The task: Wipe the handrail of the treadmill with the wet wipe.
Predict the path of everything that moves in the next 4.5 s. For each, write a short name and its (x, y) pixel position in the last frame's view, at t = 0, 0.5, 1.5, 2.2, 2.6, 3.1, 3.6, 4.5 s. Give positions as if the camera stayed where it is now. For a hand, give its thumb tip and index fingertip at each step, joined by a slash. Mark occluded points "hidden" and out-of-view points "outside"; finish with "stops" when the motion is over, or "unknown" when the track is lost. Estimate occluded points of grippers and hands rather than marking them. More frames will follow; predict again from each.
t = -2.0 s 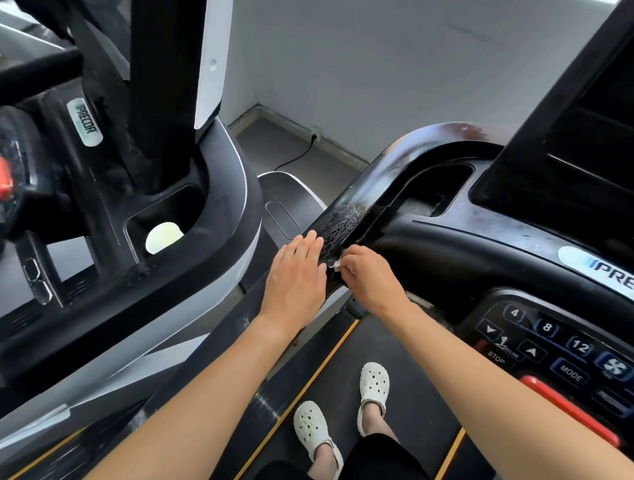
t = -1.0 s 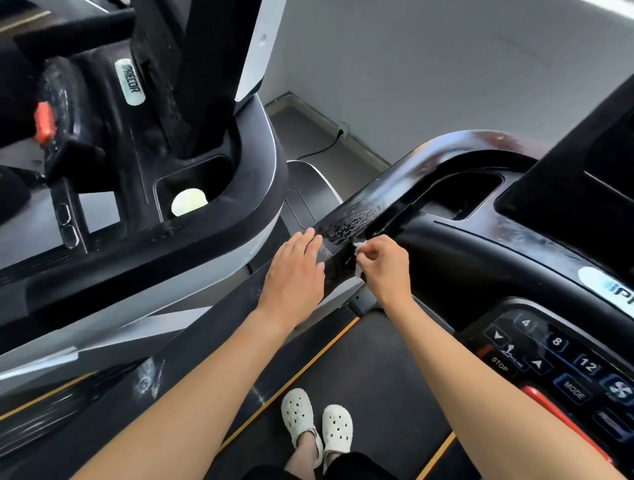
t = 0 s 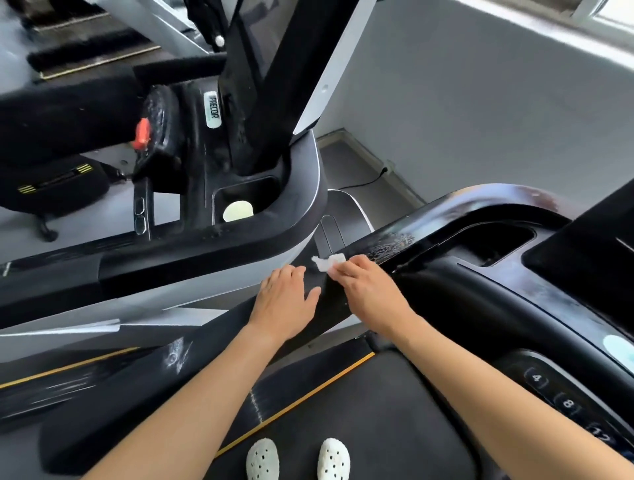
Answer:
white wet wipe: (329, 262) (315, 255) (333, 260) (361, 259) (364, 277) (362, 283) (356, 276) (282, 280)
left hand: (319, 285)/(303, 262) (310, 292)/(299, 261) (308, 291)/(298, 260) (309, 292)/(299, 261) (309, 294)/(299, 264) (310, 296)/(299, 265) (309, 295)/(300, 265) (276, 315)/(264, 287)
right hand: (350, 286)/(334, 271) (339, 281)/(322, 257) (353, 292)/(340, 269) (367, 282)/(359, 272) (370, 282)/(364, 277) (364, 286)/(362, 283) (359, 279)/(356, 273) (304, 303)/(287, 289)

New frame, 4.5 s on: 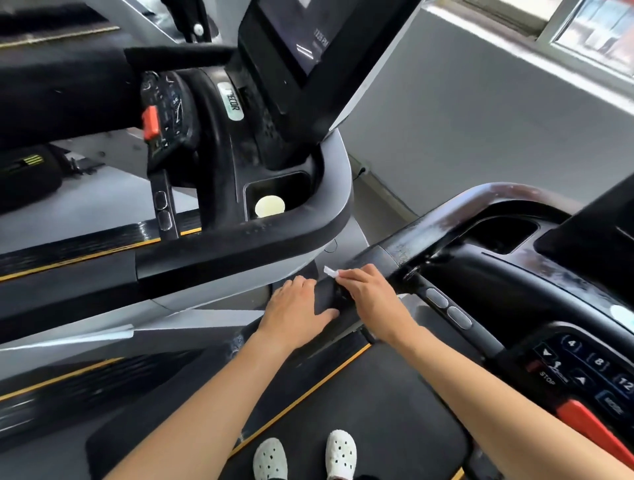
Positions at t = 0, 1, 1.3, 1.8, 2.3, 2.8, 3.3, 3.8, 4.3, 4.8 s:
white wet wipe: (333, 273) (322, 270) (331, 264) (336, 260) (360, 261) (383, 275) (373, 272) (372, 274) (372, 279) (369, 297)
left hand: (338, 306)/(316, 280) (337, 305)/(314, 278) (336, 305)/(313, 277) (337, 306)/(314, 277) (336, 305)/(312, 275) (339, 318)/(314, 277) (330, 317)/(316, 278) stops
right hand: (356, 294)/(340, 281) (355, 279)/(328, 269) (360, 279)/(335, 262) (361, 285)/(343, 268) (378, 290)/(362, 275) (392, 290)/(382, 277) (384, 283)/(369, 271) (387, 285)/(372, 278) (385, 287)/(373, 283) (377, 306)/(370, 299)

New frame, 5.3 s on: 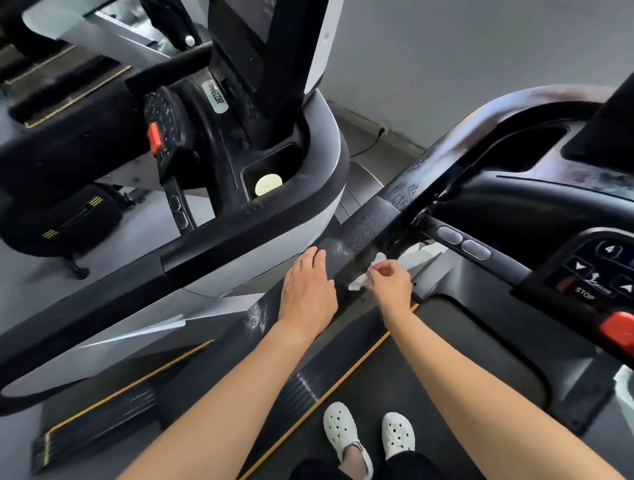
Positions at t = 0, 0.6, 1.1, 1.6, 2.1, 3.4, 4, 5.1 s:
white wet wipe: (367, 274) (361, 273) (369, 268) (373, 263) (381, 247) (338, 229) (342, 222) (337, 217)
left hand: (331, 277)/(320, 246) (335, 274)/(323, 246) (335, 275)/(324, 245) (334, 274)/(325, 245) (335, 275)/(324, 244) (332, 276)/(305, 255) stops
right hand: (373, 271)/(371, 270) (370, 265)/(370, 264) (372, 266)/(371, 268) (379, 257)/(378, 259) (389, 243)/(386, 242) (359, 245)/(345, 245) (370, 230)/(355, 228) (357, 235)/(346, 236)

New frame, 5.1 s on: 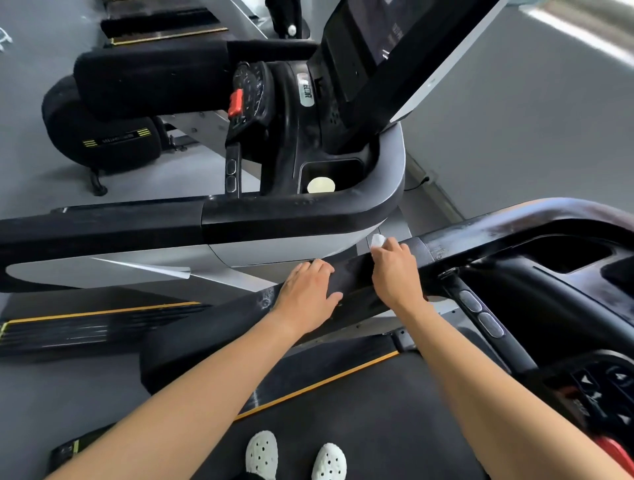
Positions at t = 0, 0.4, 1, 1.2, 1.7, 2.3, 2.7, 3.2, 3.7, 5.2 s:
white wet wipe: (377, 241) (346, 255) (363, 254) (337, 262) (355, 270) (336, 270) (336, 256) (321, 261) (319, 261) (331, 296)
left hand: (343, 288)/(333, 262) (326, 300)/(316, 269) (320, 298)/(315, 264) (318, 298)/(315, 266) (319, 297)/(314, 264) (317, 299)/(314, 266) (293, 308)/(277, 267) (288, 313)/(275, 274) (288, 313)/(276, 274) (280, 320)/(261, 277)
right hand: (389, 265)/(378, 262) (353, 270)/(346, 270) (368, 271)/(360, 269) (342, 284)/(332, 275) (358, 296)/(347, 283) (341, 298)/(328, 288) (355, 277)/(338, 264) (342, 276)/(326, 261) (340, 283)/(324, 264) (334, 292)/(334, 288)

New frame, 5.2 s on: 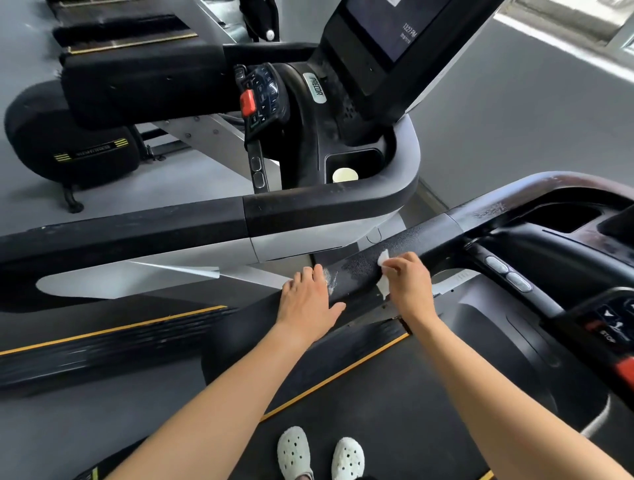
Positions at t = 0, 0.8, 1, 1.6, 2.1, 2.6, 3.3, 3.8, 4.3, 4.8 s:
white wet wipe: (383, 271) (355, 286) (381, 277) (396, 280) (397, 280) (389, 289) (394, 296) (391, 289) (388, 282) (335, 265)
left hand: (344, 297)/(318, 260) (335, 309)/(312, 287) (333, 308)/(315, 288) (327, 312)/(316, 296) (363, 310)/(359, 280) (369, 310)/(371, 277) (367, 314)/(372, 275) (361, 313)/(369, 276) (356, 312)/(370, 275) (320, 310)/(298, 282)
right hand: (387, 267)/(384, 263) (360, 291)/(358, 284) (387, 275)/(382, 273) (406, 274)/(400, 274) (404, 277)/(403, 280) (394, 286)/(394, 290) (402, 287)/(398, 285) (403, 287)/(398, 283) (392, 280)/(391, 277) (347, 284)/(335, 275)

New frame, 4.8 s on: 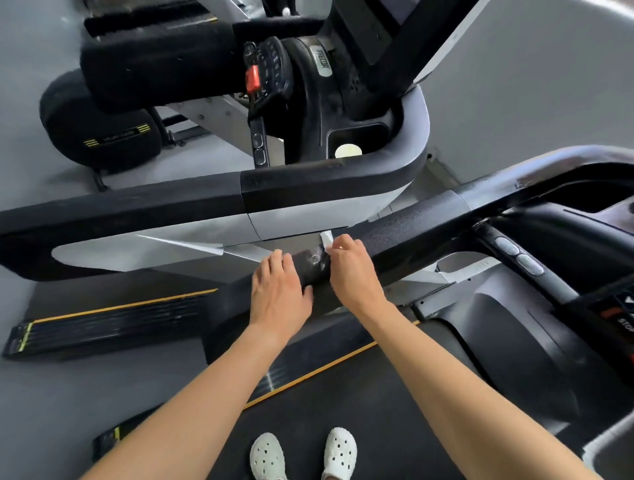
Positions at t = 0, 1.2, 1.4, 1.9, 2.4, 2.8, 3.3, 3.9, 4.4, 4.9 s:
white wet wipe: (328, 240) (335, 232) (302, 244) (295, 248) (287, 248) (308, 240) (302, 241) (297, 255) (287, 260) (271, 257)
left hand: (309, 284)/(288, 255) (295, 280)/(273, 256) (294, 281)/(274, 257) (295, 280)/(275, 255) (294, 282)/(277, 257) (288, 289)/(269, 258) (264, 294)/(252, 265) (262, 294)/(251, 265) (261, 296)/(251, 264) (245, 304)/(227, 280)
right hand: (339, 260)/(328, 250) (352, 245)/(338, 238) (324, 255)/(307, 249) (313, 255)/(301, 248) (301, 259)/(292, 252) (317, 251)/(312, 238) (330, 267)/(307, 245) (312, 278)/(298, 269) (305, 279)/(287, 255) (286, 274)/(277, 269)

